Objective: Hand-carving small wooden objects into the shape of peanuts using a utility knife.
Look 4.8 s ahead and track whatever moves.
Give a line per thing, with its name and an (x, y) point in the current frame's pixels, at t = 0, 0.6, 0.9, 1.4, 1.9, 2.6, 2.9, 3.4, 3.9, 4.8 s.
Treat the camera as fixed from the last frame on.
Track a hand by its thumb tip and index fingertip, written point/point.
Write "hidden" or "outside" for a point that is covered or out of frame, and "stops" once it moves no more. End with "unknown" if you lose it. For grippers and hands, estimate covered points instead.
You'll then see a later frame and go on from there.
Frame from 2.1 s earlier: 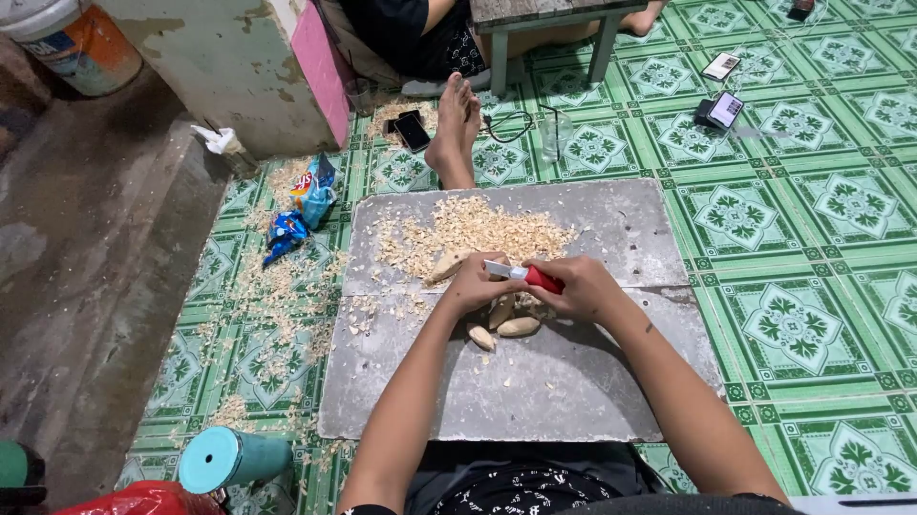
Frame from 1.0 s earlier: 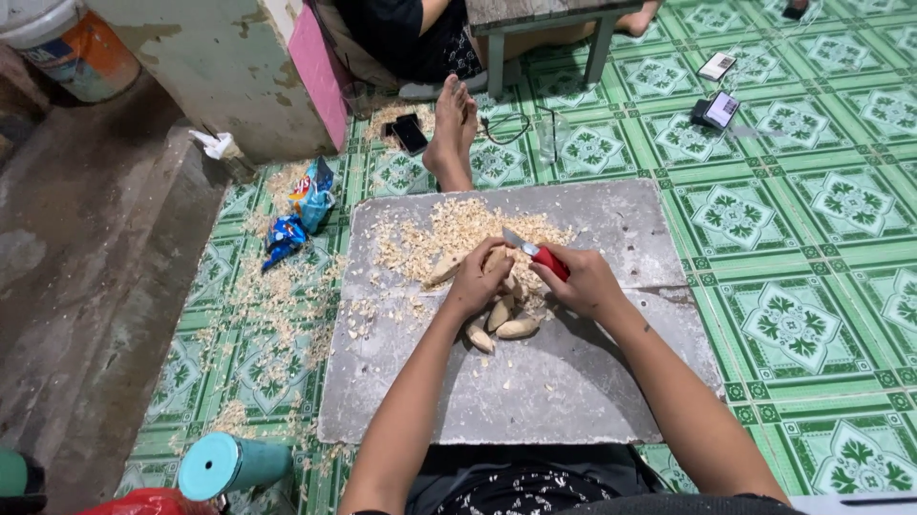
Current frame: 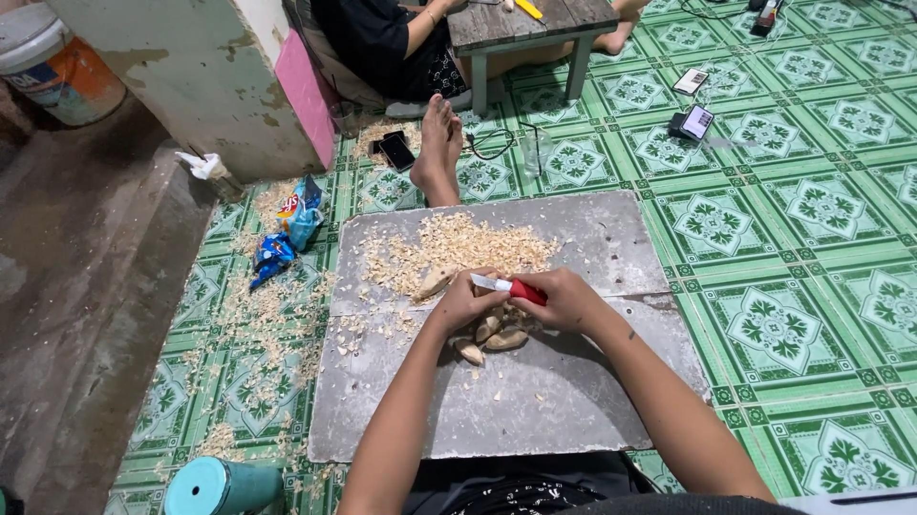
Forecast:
red-handled utility knife: (512, 289) (514, 282) (515, 280) (519, 271) (516, 278) stops
left hand: (509, 300)/(505, 292) (514, 295)/(490, 301) (508, 285)/(498, 276) (493, 274)/(491, 252) (492, 282)/(494, 261) (510, 292)/(501, 276) (504, 286)/(496, 271) (507, 282)/(495, 265) stops

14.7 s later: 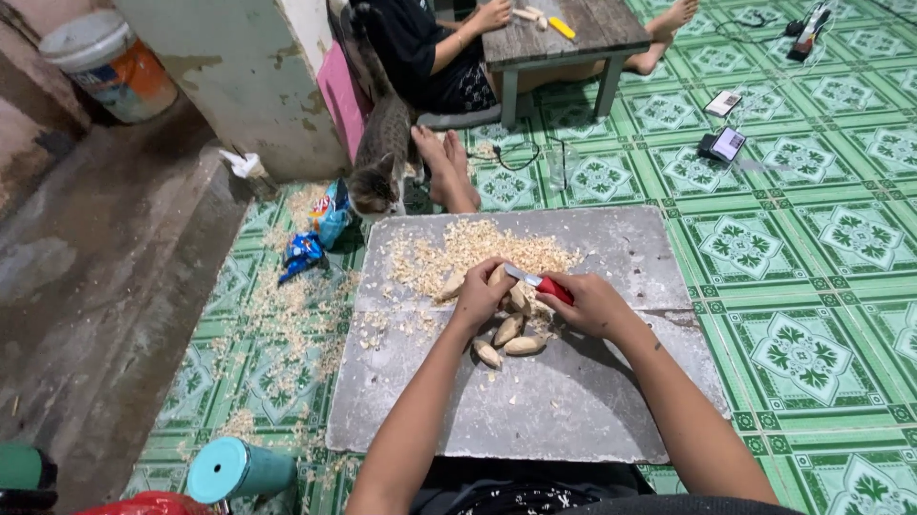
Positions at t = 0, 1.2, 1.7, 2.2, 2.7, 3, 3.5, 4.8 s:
left hand: (512, 280)/(514, 269) (540, 309)/(516, 303) (538, 300)/(517, 295) (540, 312)/(520, 302) (539, 305)/(515, 299) (540, 289)/(512, 295) (540, 307)/(527, 291) (541, 307)/(526, 297)

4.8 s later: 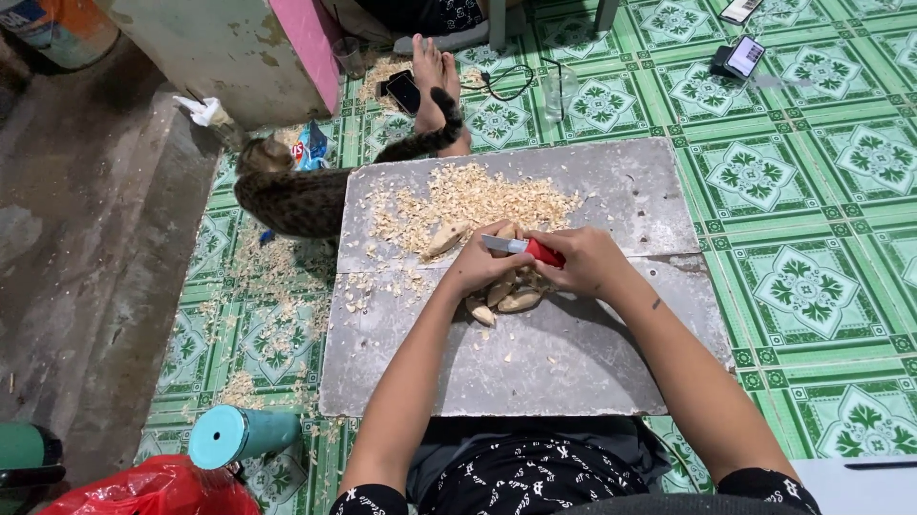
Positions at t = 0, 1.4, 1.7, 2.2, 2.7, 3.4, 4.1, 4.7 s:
left hand: (536, 261)/(521, 250) (530, 261)/(507, 252) (532, 265)/(511, 257) (530, 271)/(511, 262) (533, 254)/(503, 250) (539, 270)/(514, 261) (533, 244)/(502, 246) (535, 252)/(511, 226)

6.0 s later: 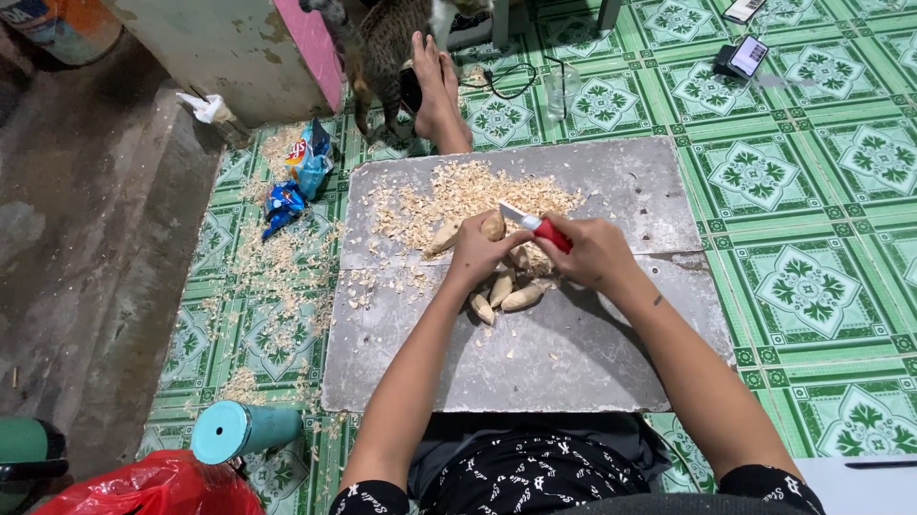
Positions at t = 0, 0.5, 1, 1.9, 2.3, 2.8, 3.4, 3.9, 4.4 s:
red-handled utility knife: (539, 226) (531, 242) (537, 225) (547, 229) (548, 230) (574, 221) (582, 214) (557, 216) (529, 234)
peanut-shaped wooden piece: (493, 227) (506, 230) (491, 228) (515, 237) (520, 239) (531, 228) (532, 212) (510, 217) (504, 237)
left hand: (536, 239)/(507, 242) (540, 265)/(519, 250) (539, 237)/(508, 244) (537, 240)/(536, 217) (513, 222)/(523, 212) (488, 209)/(513, 216) (523, 233)/(515, 205) (510, 220)/(508, 204) (509, 232)/(518, 214)
right hand: (541, 242)/(540, 221) (540, 259)/(534, 232) (541, 245)/(541, 217) (533, 252)/(532, 212) (538, 248)/(539, 238) (544, 232)/(545, 219) (547, 219)/(552, 203) (541, 228)/(546, 205) (527, 247)/(525, 225)

